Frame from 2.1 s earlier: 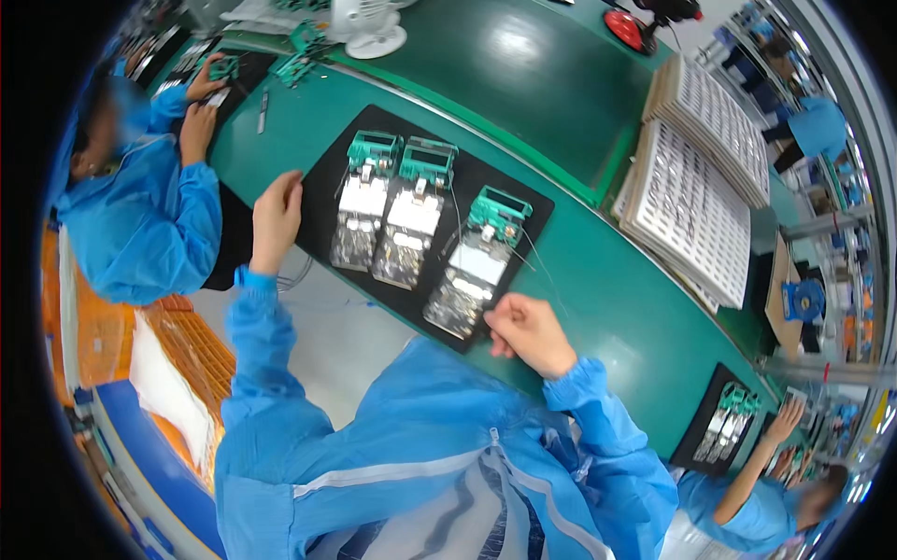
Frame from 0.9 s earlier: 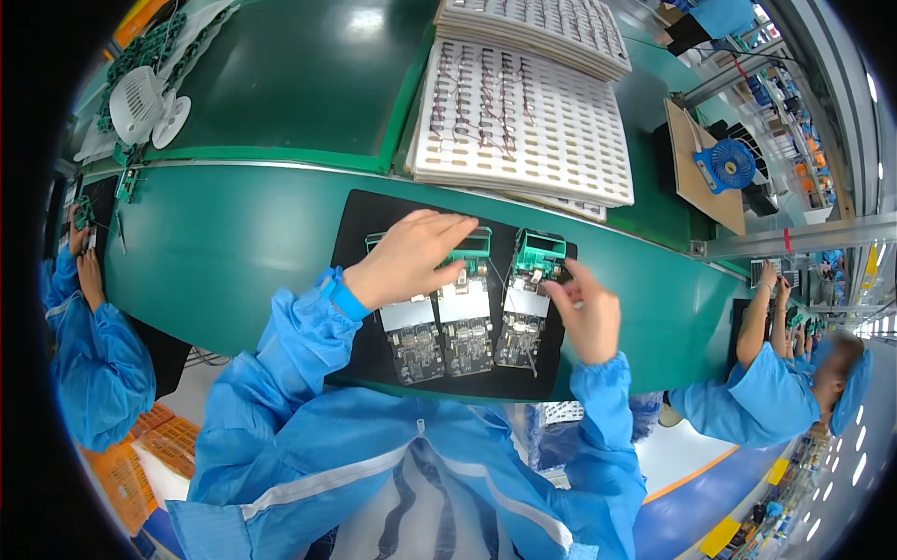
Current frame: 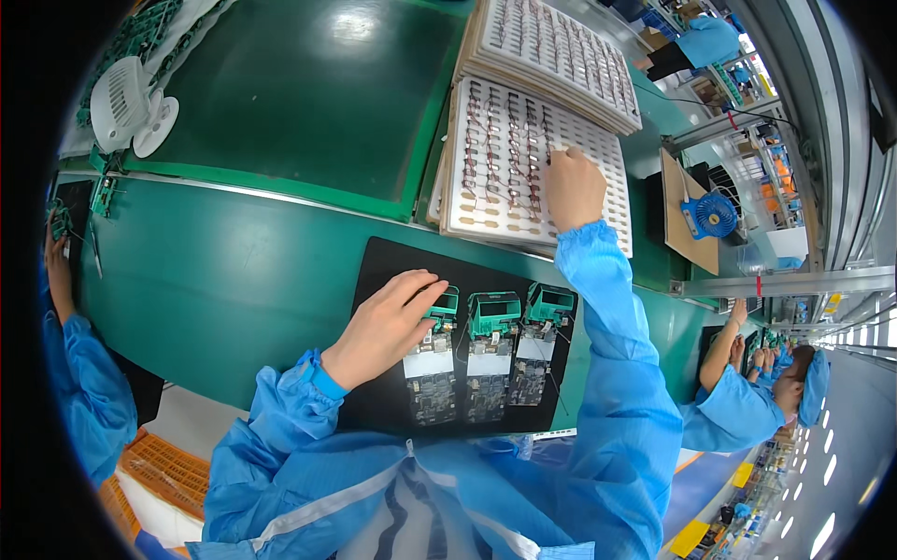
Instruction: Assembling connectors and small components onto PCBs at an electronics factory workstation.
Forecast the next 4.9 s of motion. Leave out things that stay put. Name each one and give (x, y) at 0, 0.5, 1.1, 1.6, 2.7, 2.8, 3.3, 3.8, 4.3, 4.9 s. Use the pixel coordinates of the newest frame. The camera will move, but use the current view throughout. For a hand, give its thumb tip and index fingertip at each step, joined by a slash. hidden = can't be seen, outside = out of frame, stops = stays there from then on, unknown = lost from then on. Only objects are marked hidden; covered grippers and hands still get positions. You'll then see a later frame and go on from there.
small wired speaker: hidden hidden (559, 192) (557, 307) (556, 308) (560, 310) (556, 304) stops
small wired speaker: hidden hidden (571, 207) (573, 330) (583, 333) (590, 336) (583, 346) (531, 336) (530, 329) (524, 330)
small wired speaker: hidden hidden (582, 221) (576, 338) hidden hidden (584, 353) hidden hidden hidden
left hand: (426, 325)/(442, 283) (424, 325)/(433, 285) (445, 317)/(448, 278) (566, 321)/(575, 312) (561, 325)/(578, 310) (561, 327)/(583, 307) (571, 348)/(580, 331) (521, 330)/(532, 322) (517, 332)/(531, 322) (487, 344)/(524, 320)
right hand: (556, 172)/(554, 170) (551, 167)/(551, 169) (590, 233)/(579, 223) (584, 345)/(573, 331) (582, 342)/(580, 332) (591, 343)/(591, 331) (588, 358)/(585, 343) (534, 358)/(533, 345) (537, 356)/(536, 344) (541, 366)/(539, 352)

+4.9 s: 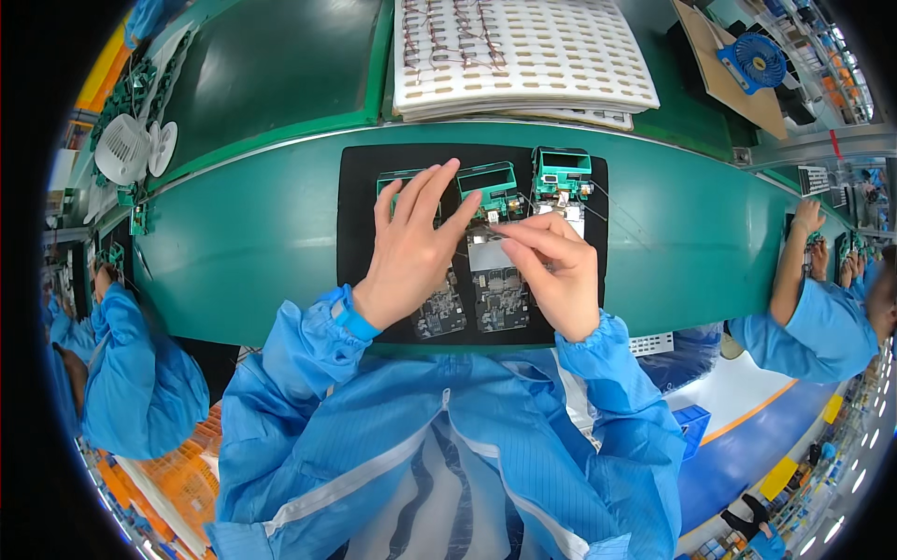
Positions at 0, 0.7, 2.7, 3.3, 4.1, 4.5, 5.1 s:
left hand: (444, 232)/(473, 194) (366, 229)/(367, 217) (349, 230)/(369, 209) (356, 222)/(366, 208) (353, 229)/(360, 215) (361, 222)/(362, 214) (337, 264)/(333, 257)
right hand: (505, 248)/(496, 228) (395, 257)/(393, 247) (535, 167)/(538, 167) (535, 179)/(545, 188) (548, 182)/(552, 185) (462, 219)/(464, 217) (442, 228)/(451, 237)

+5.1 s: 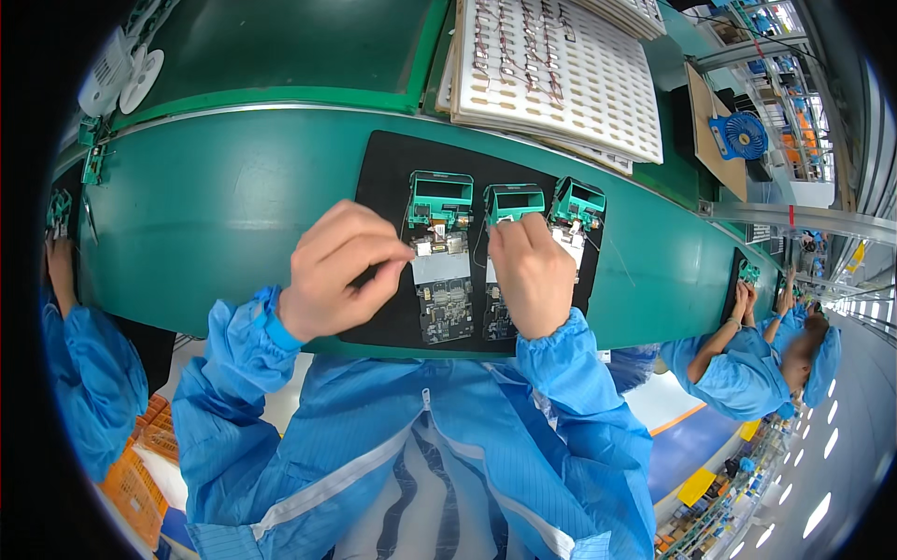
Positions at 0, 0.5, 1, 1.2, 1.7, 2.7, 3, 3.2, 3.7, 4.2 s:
black mat with three circuit boards: (479, 241) (479, 241) (479, 241) (479, 241) (479, 241) (479, 241) (516, 214) (587, 235) (656, 257) (676, 284)
left hand: (391, 259)/(401, 252) (392, 292)/(400, 287) (503, 238)/(508, 232) (506, 231)/(515, 225) (512, 229)/(525, 223) (364, 236)/(353, 191) (413, 186)/(391, 154) (556, 238)/(525, 186) (665, 281)/(652, 259) (312, 351)/(311, 331)
right hand: (497, 233)/(509, 244) (546, 227)/(553, 229) (532, 238)/(540, 239) (549, 252)/(556, 256) (565, 258)/(575, 259) (707, 355)/(709, 355) (593, 342)/(598, 343) (627, 327)/(627, 327) (624, 357)/(644, 343) (628, 379)/(633, 371)

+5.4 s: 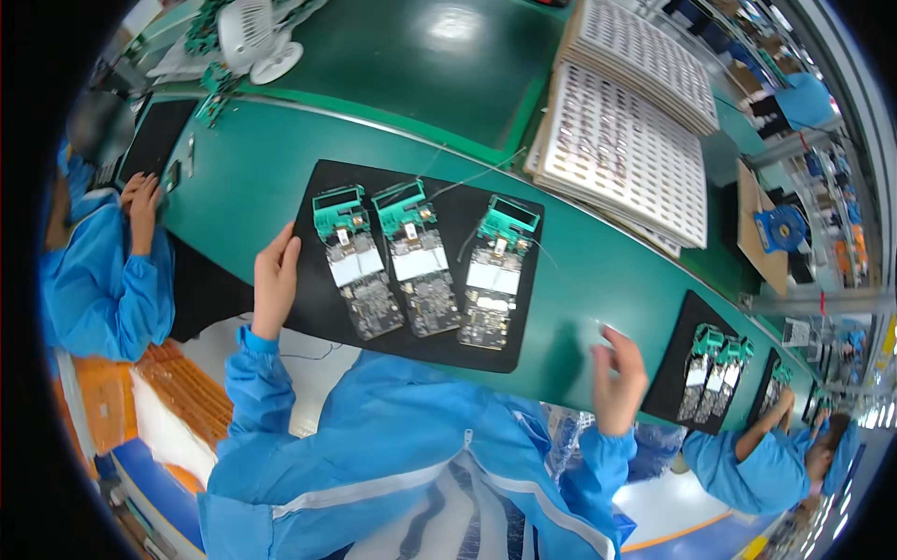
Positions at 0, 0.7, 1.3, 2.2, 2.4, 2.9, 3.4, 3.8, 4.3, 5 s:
black mat with three circuit boards: (418, 266) (509, 264) stops
small wired speaker: hidden hidden hidden hidden (614, 153) (630, 152) (602, 254) (613, 236) stops
small wired speaker: hidden hidden hidden hidden hidden (646, 172) (611, 267) hidden hidden (615, 260)
left hand: (295, 240)/(292, 222) (494, 236)/(515, 187) (523, 238)/(548, 193) (461, 217)/(481, 176) (461, 219)/(476, 175) (550, 212)/(567, 173) (610, 250)/(616, 244) (623, 236)/(629, 231) (621, 240)/(632, 235) (598, 245)/(629, 231)
right hand: (598, 350)/(606, 331) (664, 222)/(664, 218) (621, 161)/(624, 159) (618, 160)/(617, 156) (619, 164)/(621, 163) (652, 175)/(643, 169) (621, 271)/(610, 268) (626, 267)/(626, 261) (630, 265)/(629, 261) (639, 269)/(640, 260)

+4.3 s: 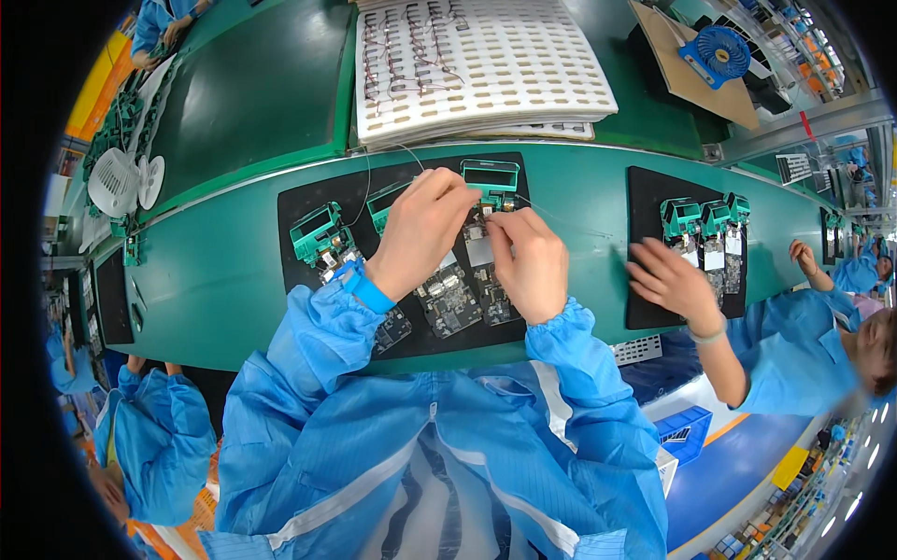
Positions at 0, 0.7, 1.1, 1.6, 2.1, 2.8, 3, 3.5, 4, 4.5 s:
small wired speaker: (476, 196) (472, 197) (464, 211) stops
small wired speaker: hidden (484, 226) (408, 256) (384, 234) (394, 233) (381, 241) stops
small wired speaker: hidden hidden hidden hidden hidden (445, 97) (431, 91) (316, 296) (296, 274) (298, 269)
left hand: (464, 207)/(472, 196) (441, 227)/(466, 194) (385, 268)/(386, 259) (361, 244)/(360, 233) (371, 248)/(373, 233) (349, 280)/(350, 243) (318, 294)/(316, 269) (308, 307)/(309, 292) (289, 278)/(285, 272) (293, 274)/(288, 265)
right hand: (495, 227)/(492, 222) (495, 233)/(491, 221) (410, 274)/(405, 261) (393, 264)/(384, 253) (406, 257)/(402, 246) (448, 106)/(462, 101) (452, 97)/(458, 97) (334, 306)/(335, 304) (315, 291)/(318, 287) (317, 286)/(319, 283)

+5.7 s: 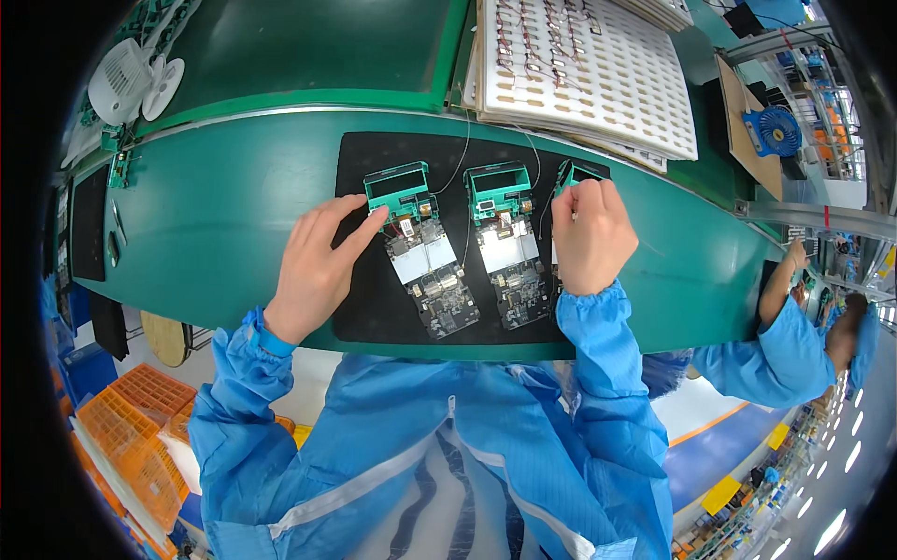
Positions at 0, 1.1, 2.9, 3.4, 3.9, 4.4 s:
black mat with three circuit boards: (469, 238) (469, 238) (521, 309) (728, 280) (773, 281) (774, 285)
left hand: (339, 249)/(381, 211) (349, 239)/(361, 225) (403, 350)/(385, 292) (671, 272)/(662, 218) (721, 266)/(718, 218) (553, 331)/(567, 311)
right hand: (569, 193)/(575, 204) (469, 230)/(476, 242) (717, 434)/(713, 431) (671, 368)/(669, 366) (732, 362)/(724, 362) (732, 344)/(741, 344)

